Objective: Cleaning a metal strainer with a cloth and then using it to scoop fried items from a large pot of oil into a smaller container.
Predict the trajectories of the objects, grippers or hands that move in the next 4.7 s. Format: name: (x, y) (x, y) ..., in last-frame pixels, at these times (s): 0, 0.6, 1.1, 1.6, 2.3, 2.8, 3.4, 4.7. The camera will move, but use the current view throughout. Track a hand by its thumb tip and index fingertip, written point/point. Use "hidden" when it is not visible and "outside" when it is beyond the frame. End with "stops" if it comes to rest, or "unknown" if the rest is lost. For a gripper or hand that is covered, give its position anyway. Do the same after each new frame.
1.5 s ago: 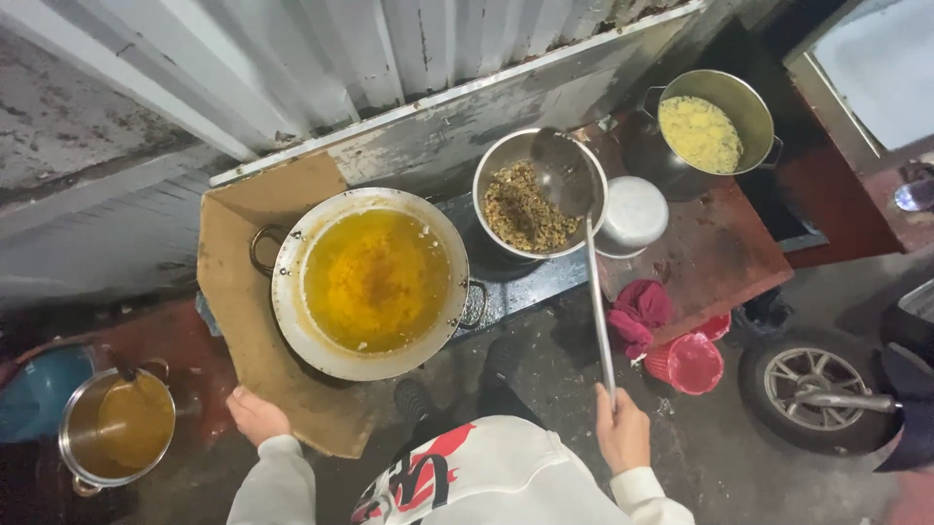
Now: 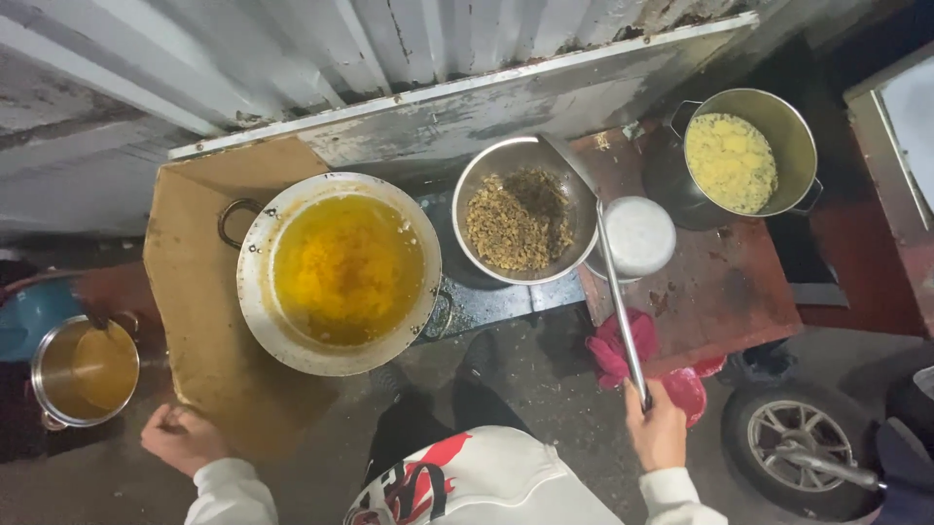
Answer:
long-handled metal strainer: (603, 241) (592, 242) (596, 240) (587, 255) (596, 293) (604, 307) (602, 257) (577, 332)
left hand: (170, 415)/(161, 408) (188, 423)/(194, 417) (206, 419)/(200, 410) (198, 408)/(192, 402) (116, 368)/(122, 357) (278, 412)/(297, 428) (341, 462)/(363, 475) (551, 290)/(546, 280)
right hand: (626, 386)/(630, 397) (622, 373)/(630, 381) (629, 385)/(637, 386) (600, 413)/(604, 427) (555, 457)/(559, 488) (630, 463)/(627, 494) (628, 453)/(620, 456) (612, 511)/outside

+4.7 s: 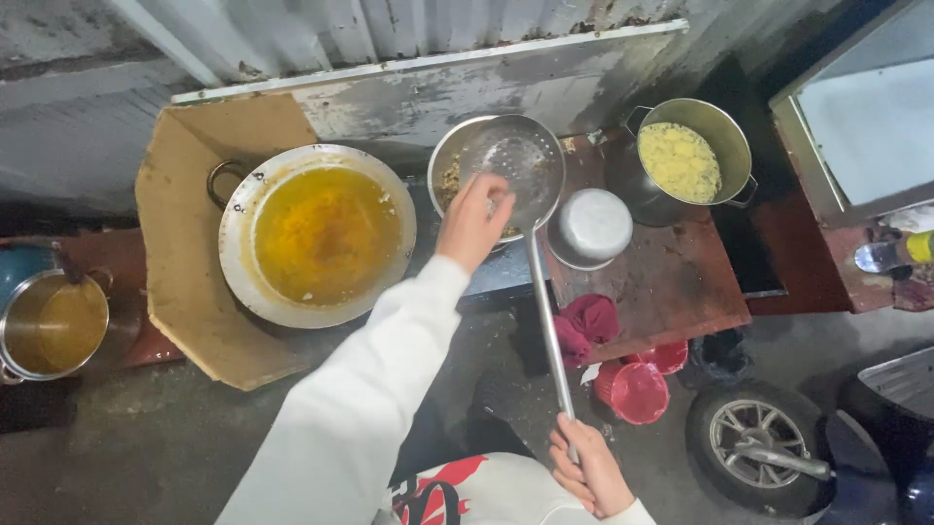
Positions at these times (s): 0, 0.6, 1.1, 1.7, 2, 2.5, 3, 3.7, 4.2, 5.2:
long-handled metal strainer: (533, 251) (542, 253) (574, 241) (569, 225) (563, 219) (556, 226) (559, 223) (565, 224) (572, 221) (560, 225)
left hand: (508, 200)/(505, 194) (534, 175)/(529, 174) (479, 171)/(476, 175) (454, 262)/(450, 278) (493, 230)/(490, 235) (518, 191)/(512, 187) (516, 189)/(513, 192) (522, 192)/(518, 196) (514, 192)/(514, 192) (513, 190)/(512, 202)
right hand: (560, 411)/(565, 450) (564, 409)/(570, 446) (583, 389)/(587, 428) (605, 352)/(615, 370) (620, 336)/(639, 369) (627, 349)/(643, 380) (629, 346)/(649, 378) stops

